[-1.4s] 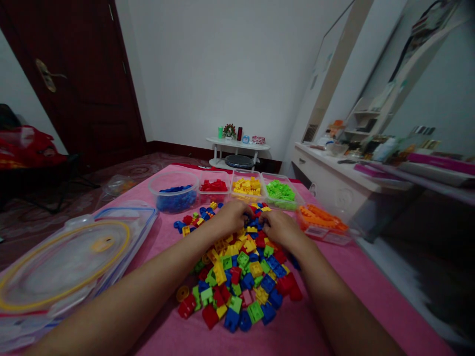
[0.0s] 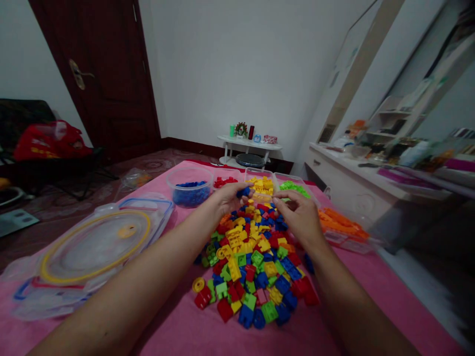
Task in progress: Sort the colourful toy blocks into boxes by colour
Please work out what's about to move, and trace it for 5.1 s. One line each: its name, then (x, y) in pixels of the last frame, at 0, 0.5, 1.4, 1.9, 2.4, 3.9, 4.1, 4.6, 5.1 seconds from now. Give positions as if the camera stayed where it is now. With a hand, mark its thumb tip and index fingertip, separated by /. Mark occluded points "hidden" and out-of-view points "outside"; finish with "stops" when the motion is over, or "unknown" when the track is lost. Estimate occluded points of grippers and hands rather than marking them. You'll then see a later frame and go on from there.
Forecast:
small red toy block: hidden hidden hidden (250, 212) (237, 183) hidden hidden hidden hidden
handful of blue toy blocks: hidden hidden hidden hidden hidden hidden hidden (253, 212) (245, 204)
left hand: (251, 184)/(254, 184) (213, 169)/(214, 165) (223, 218)/(227, 217) (262, 197)/(263, 207) (244, 174)/(244, 174) (254, 222)/(258, 220) (255, 221)/(258, 218) (256, 194)/(264, 203) (252, 210)/(253, 209)
right hand: (274, 199)/(273, 199) (272, 205)/(269, 205) (252, 225)/(248, 217) (252, 216)/(249, 213) (279, 197)/(277, 190) (276, 224)/(274, 219) (276, 223)/(276, 221) (273, 207)/(271, 207) (276, 223)/(270, 218)

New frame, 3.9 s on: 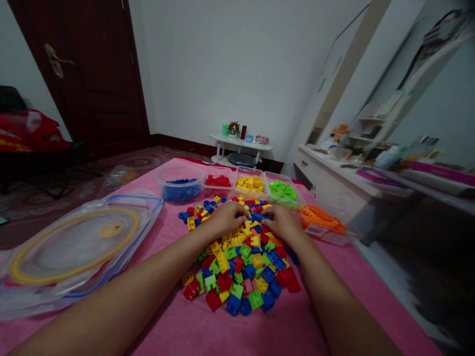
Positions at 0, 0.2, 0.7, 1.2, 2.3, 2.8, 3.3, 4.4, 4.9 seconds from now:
handful of blue toy blocks: hidden hidden (242, 208) (235, 201) hidden (243, 208) (213, 171) hidden hidden
left hand: (243, 219)/(247, 216) (244, 218)/(247, 214) (245, 191)/(253, 200) (241, 206)/(243, 205) (242, 205)/(243, 206) (245, 190)/(255, 200) (218, 162)/(217, 162) (243, 221)/(244, 221) (225, 230)/(234, 228)
right hand: (264, 220)/(262, 215) (264, 219)/(264, 218) (260, 203)/(259, 203) (264, 219)/(258, 214) (259, 207)/(257, 203) (253, 198)/(251, 192) (271, 189)/(267, 187) (267, 226)/(262, 227) (250, 225)/(244, 221)

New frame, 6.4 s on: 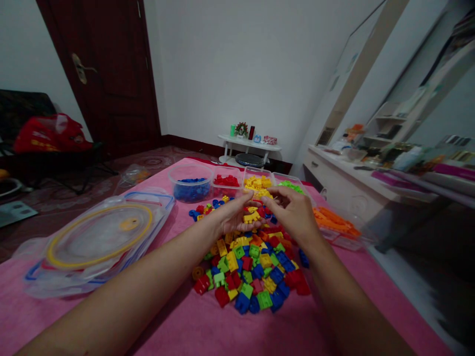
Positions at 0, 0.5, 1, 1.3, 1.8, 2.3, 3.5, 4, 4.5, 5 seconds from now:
handful of yellow toy blocks: (251, 216) (252, 201) hidden hidden hidden hidden hidden hidden hidden hidden
handful of red toy blocks: hidden hidden hidden hidden hidden (247, 202) (251, 210) (252, 210) (254, 201) (260, 209)
left hand: (255, 191)/(263, 206) (257, 191)/(263, 193) unknown
right hand: (264, 198)/(264, 194) (290, 185)/(286, 185) (300, 183)/(296, 185) (277, 212)/(267, 200) (273, 216)/(271, 214) (278, 232)/(275, 230) (278, 210)/(276, 211) (269, 212)/(273, 221) (271, 209)/(274, 215) (268, 201)/(266, 202)

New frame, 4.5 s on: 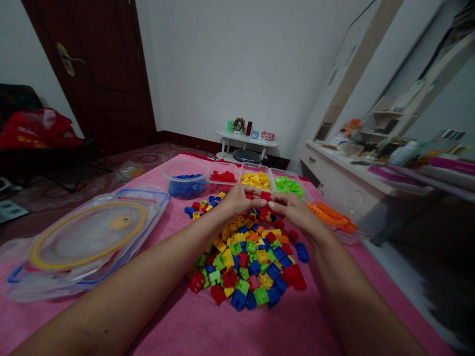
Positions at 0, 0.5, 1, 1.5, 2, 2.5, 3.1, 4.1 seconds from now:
handful of red toy blocks: (251, 197) (256, 205) (256, 205) hidden hidden hidden hidden hidden
long yellow toy brick: hidden hidden hidden hidden hidden (270, 224) (256, 207) (243, 222)
left hand: (273, 205)/(268, 199) (255, 177)/(267, 194) (260, 186)/(265, 195) (234, 155)/(232, 158) (256, 200)/(258, 202) (245, 231)/(253, 229) (221, 241)/(232, 230) (219, 212)/(222, 211)
right hand: (268, 204)/(271, 210) (265, 196)/(263, 197) (279, 180)/(273, 183) (285, 181)/(280, 184) (286, 229)/(275, 224) (277, 232)/(274, 224) (258, 215)/(256, 207) (246, 227)/(243, 219)

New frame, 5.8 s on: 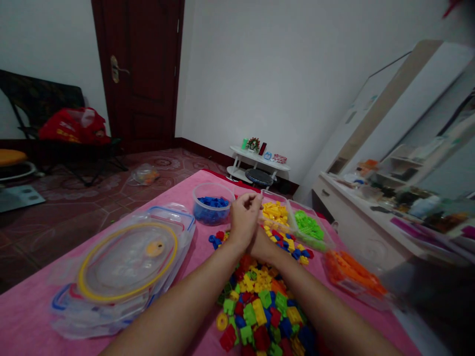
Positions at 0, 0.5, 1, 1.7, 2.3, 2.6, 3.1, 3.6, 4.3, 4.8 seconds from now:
pile of mixed colourful toy blocks: (261, 292) (261, 292) (261, 292) (261, 292) (268, 270) (278, 273) (286, 275) (285, 276) (273, 269) (268, 270)
left hand: (261, 197)/(263, 203) (275, 199)/(277, 205) (258, 184)/(258, 188) (258, 186)/(257, 191) (259, 190)/(259, 194) (256, 190)/(256, 194) (263, 200)/(262, 204) (268, 225)/(268, 227) (258, 225)/(258, 228) (256, 222)/(255, 225)

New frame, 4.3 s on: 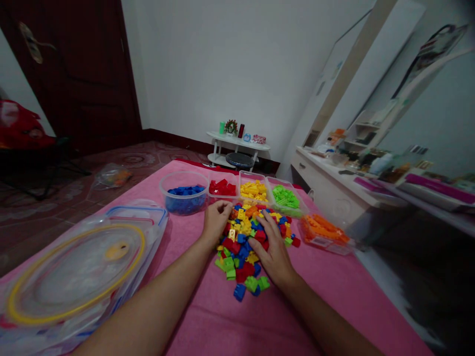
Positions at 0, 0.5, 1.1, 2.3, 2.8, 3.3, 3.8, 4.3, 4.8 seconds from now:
red toy blocks: hidden hidden hidden (235, 215) (252, 209) (235, 179) hidden hidden hidden
blue toy block: hidden hidden hidden hidden hidden hidden (250, 223) (247, 207) (243, 209)
blue toy block: hidden hidden hidden hidden hidden hidden (260, 224) (264, 205) (250, 198)
left hand: (232, 205)/(234, 209) (229, 202)/(230, 206) (230, 202)/(230, 206) (235, 223)/(228, 223) (253, 198)/(259, 206) (239, 178)/(239, 178) (246, 231)/(248, 226) (249, 197)/(250, 202) (254, 199)/(253, 198)
right hand: (253, 238)/(257, 218) (255, 203)/(250, 204) (274, 221)/(271, 215) (262, 227)/(263, 227) (260, 212)/(258, 203) (269, 207)/(265, 200) (252, 230)/(245, 218) (263, 212)/(263, 199) (258, 211)/(262, 192)

